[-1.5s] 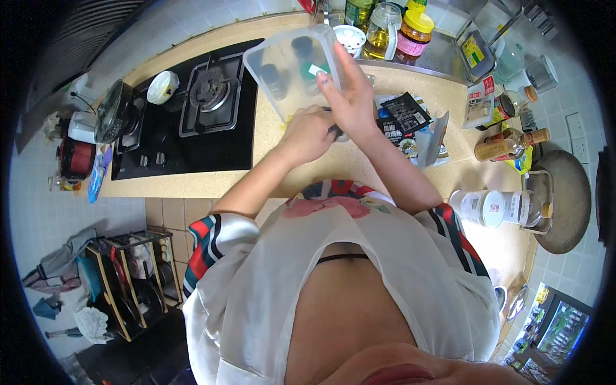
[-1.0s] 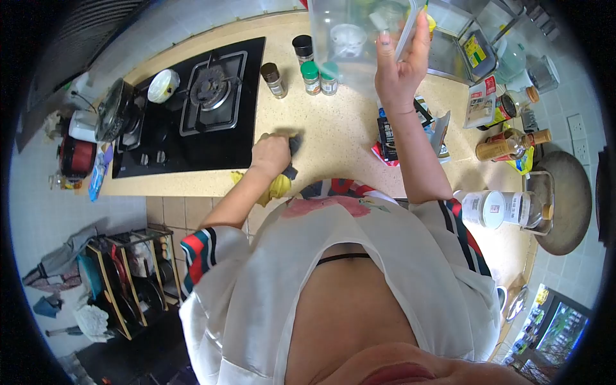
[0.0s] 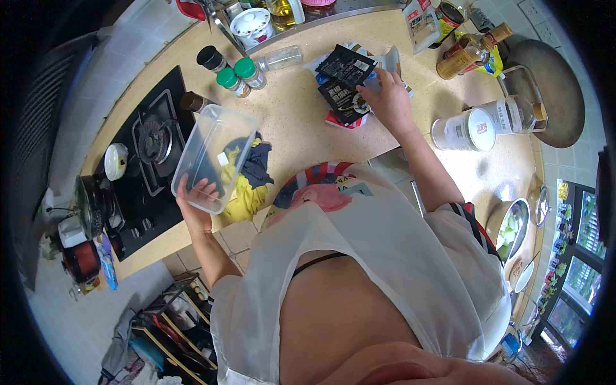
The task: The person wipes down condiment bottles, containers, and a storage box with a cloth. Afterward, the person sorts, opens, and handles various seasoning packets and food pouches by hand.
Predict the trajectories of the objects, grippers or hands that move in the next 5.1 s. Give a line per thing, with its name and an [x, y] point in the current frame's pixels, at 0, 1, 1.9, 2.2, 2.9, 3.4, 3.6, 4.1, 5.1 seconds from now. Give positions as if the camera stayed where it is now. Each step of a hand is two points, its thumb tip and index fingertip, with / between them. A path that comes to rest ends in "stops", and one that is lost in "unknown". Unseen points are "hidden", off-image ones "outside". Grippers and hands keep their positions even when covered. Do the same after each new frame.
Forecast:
clear plastic storage box: [216, 159] [189, 177] [254, 119] [245, 115] stops
black seasoning packets: [345, 79] [282, 90] [296, 88] [295, 89] [313, 84] [301, 93] [302, 95] [241, 131] [189, 168]
green-capped spice jar: [250, 73] [250, 73] [250, 73] [250, 73] [250, 73] [250, 73] [250, 73] [250, 73] [246, 101]
left hand: [178, 188]/[187, 174] [165, 194]/[177, 176] [221, 116]/[231, 112] [243, 113]/[233, 102] [298, 85]/[304, 83] [295, 87]/[304, 87] [296, 96]/[303, 93] [236, 119]/[240, 126] [179, 178]/[154, 167]
right hand: [362, 91]/[375, 71] [302, 93]/[284, 80] [316, 92]/[298, 73] [316, 86]/[302, 57] [321, 96]/[320, 81] [293, 78]/[305, 82] [291, 73]/[305, 74] [251, 143]/[251, 136] [221, 100]/[227, 69]

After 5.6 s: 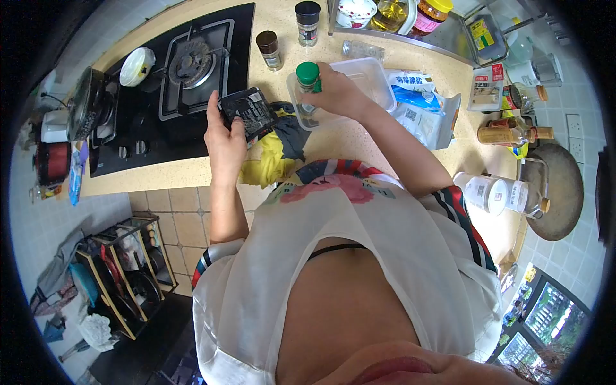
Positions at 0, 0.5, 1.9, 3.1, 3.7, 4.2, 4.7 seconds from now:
black seasoning packets: [247, 114] [250, 114] [230, 129] [280, 80] [375, 95] [362, 103] [354, 100]
green-capped spice jar: [308, 106] [307, 98] [309, 93] stops
brown-capped spice jar: [269, 50] [269, 50] [269, 50] [318, 111] hidden hidden hidden
clear glass shaker with silver lid: [363, 50] [363, 50] [363, 50] [363, 50] [363, 50] [363, 50] [347, 48]
left hand: [236, 120]/[216, 93] [240, 119]/[223, 92] [218, 136]/[196, 110] [258, 87]/[236, 44] [366, 86]/[376, 46] [348, 99]/[359, 74] [345, 101]/[356, 88]
right hand: [307, 94]/[321, 67] [302, 111]/[323, 61] [338, 51]/[321, 14] [330, 124]/[336, 93] [396, 91]/[396, 78] [389, 111]/[389, 99] [359, 50]/[358, 44]

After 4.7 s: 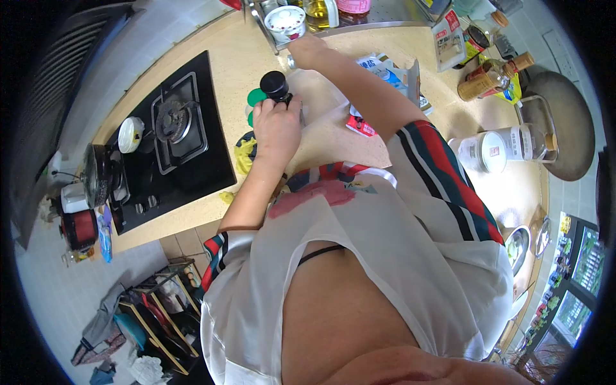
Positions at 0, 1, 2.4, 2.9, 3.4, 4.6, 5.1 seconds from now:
black seasoning packets: [295, 110] [299, 112] [302, 111] [307, 113] [298, 114] stops
clear glass shaker with silver lid: [293, 61] [301, 81] stops
blue and white salt bag: [383, 73] [383, 73] [361, 124] [353, 140] [363, 133] [371, 134] [368, 131]
left hand: [290, 113]/[297, 97] [293, 112]/[301, 95] [301, 119]/[298, 112] [304, 127]/[304, 112] [339, 127]/[346, 111] [340, 116]/[350, 111] [352, 128]/[352, 121]
right hand: [300, 59]/[298, 54] [332, 65]/[331, 42] [361, 115]/[354, 121] [364, 129]/[357, 129] [378, 124]/[369, 134] [392, 127]/[381, 125] [397, 138]/[377, 125]

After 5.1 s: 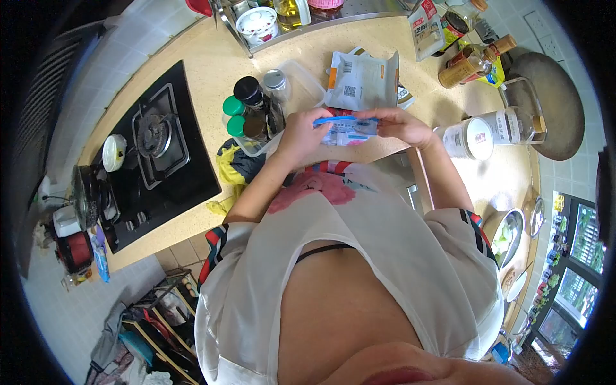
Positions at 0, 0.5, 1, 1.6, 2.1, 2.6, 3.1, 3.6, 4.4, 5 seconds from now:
blue and white salt bag: [346, 129] [342, 126] [350, 133] [296, 70] [284, 79] [296, 82] stops
white and orange pouch: [363, 81] [363, 81] [363, 81] [363, 81] [363, 81] [363, 81] [372, 72] [366, 117] [349, 164] [357, 164]
large braising spice pouch with food picture: [404, 95] [404, 95] [404, 95] [404, 95] [404, 95] [404, 95] [404, 95] [404, 95] [375, 72] [383, 89]
left hand: [331, 126]/[331, 119] [329, 123]/[332, 114] [333, 133]/[336, 126] [281, 84]/[278, 75] [275, 85]/[278, 74] [277, 85]/[283, 78] [322, 82]/[321, 52] [346, 74]/[360, 76] [333, 159]/[340, 150] [334, 164]/[343, 154]
right hand: [378, 132]/[357, 121] [369, 127]/[360, 118] [355, 143]/[356, 128] [305, 79]/[317, 86] [298, 96]/[307, 86] [336, 75]/[357, 51] [405, 99]/[409, 92] [400, 125]/[385, 104] [396, 88]/[403, 86] [422, 107]/[419, 81]

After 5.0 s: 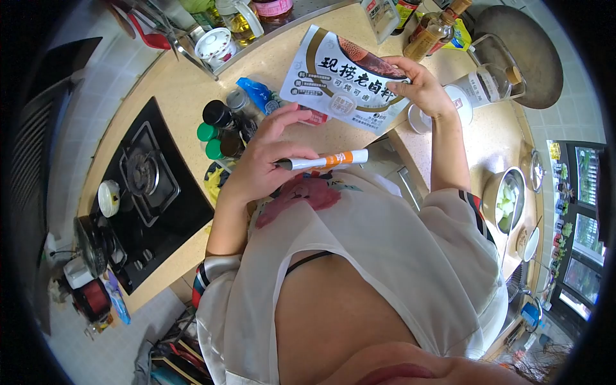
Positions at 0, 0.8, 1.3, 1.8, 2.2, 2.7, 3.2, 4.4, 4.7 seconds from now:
white and orange pouch: [325, 161] [339, 154] [348, 127] [341, 135] [350, 143] [412, 156] [427, 183] [370, 149] [356, 146]
large braising spice pouch with food picture: [345, 80] [339, 93] [308, 49] [307, 55] [320, 61] [386, 51] [427, 73] [429, 72] [426, 89]
left hand: [308, 166]/[314, 154] [329, 142]/[332, 141] [307, 104]/[309, 93] [299, 119]/[299, 107] [321, 128]/[321, 119] [370, 137]/[379, 132] [390, 157]/[404, 154] [362, 108]/[365, 104] [357, 105]/[357, 98]
right hand: [387, 88]/[378, 63] [374, 79]/[362, 63] [401, 48]/[367, 28] [384, 93]/[367, 54] [382, 93]/[362, 61] [418, 67]/[412, 30] [461, 90]/[446, 45] [415, 122]/[417, 90] [448, 107]/[436, 89]

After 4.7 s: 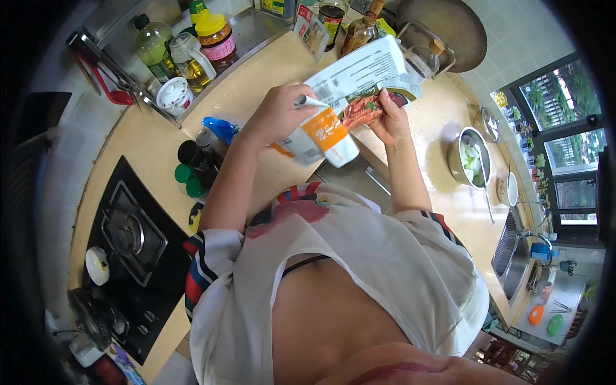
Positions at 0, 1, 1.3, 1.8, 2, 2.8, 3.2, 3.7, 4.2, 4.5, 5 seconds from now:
white and orange pouch: [321, 136] [314, 129] [316, 127] [320, 124] [319, 126] [301, 122] [310, 119] stops
large braising spice pouch with food picture: [364, 83] [383, 69] [381, 69] [380, 70] [379, 70] [354, 74] [306, 85] [301, 55] [291, 52] stops
left hand: [312, 112]/[310, 106] [289, 127]/[291, 119] [288, 125]/[290, 118] [291, 116]/[288, 115] [287, 113]/[284, 114] [267, 109]/[274, 114] [261, 80]/[276, 78] [250, 73]/[262, 66] unknown
right hand: [386, 91]/[372, 80] [407, 83]/[396, 69] [407, 84]/[395, 70] [406, 85]/[393, 71] [404, 85]/[392, 70] [367, 65]/[365, 57] [314, 68]/[316, 33] [349, 30]/[342, 33] [340, 22]/[332, 24] [338, 21]/[330, 22] [338, 18]/[330, 19]

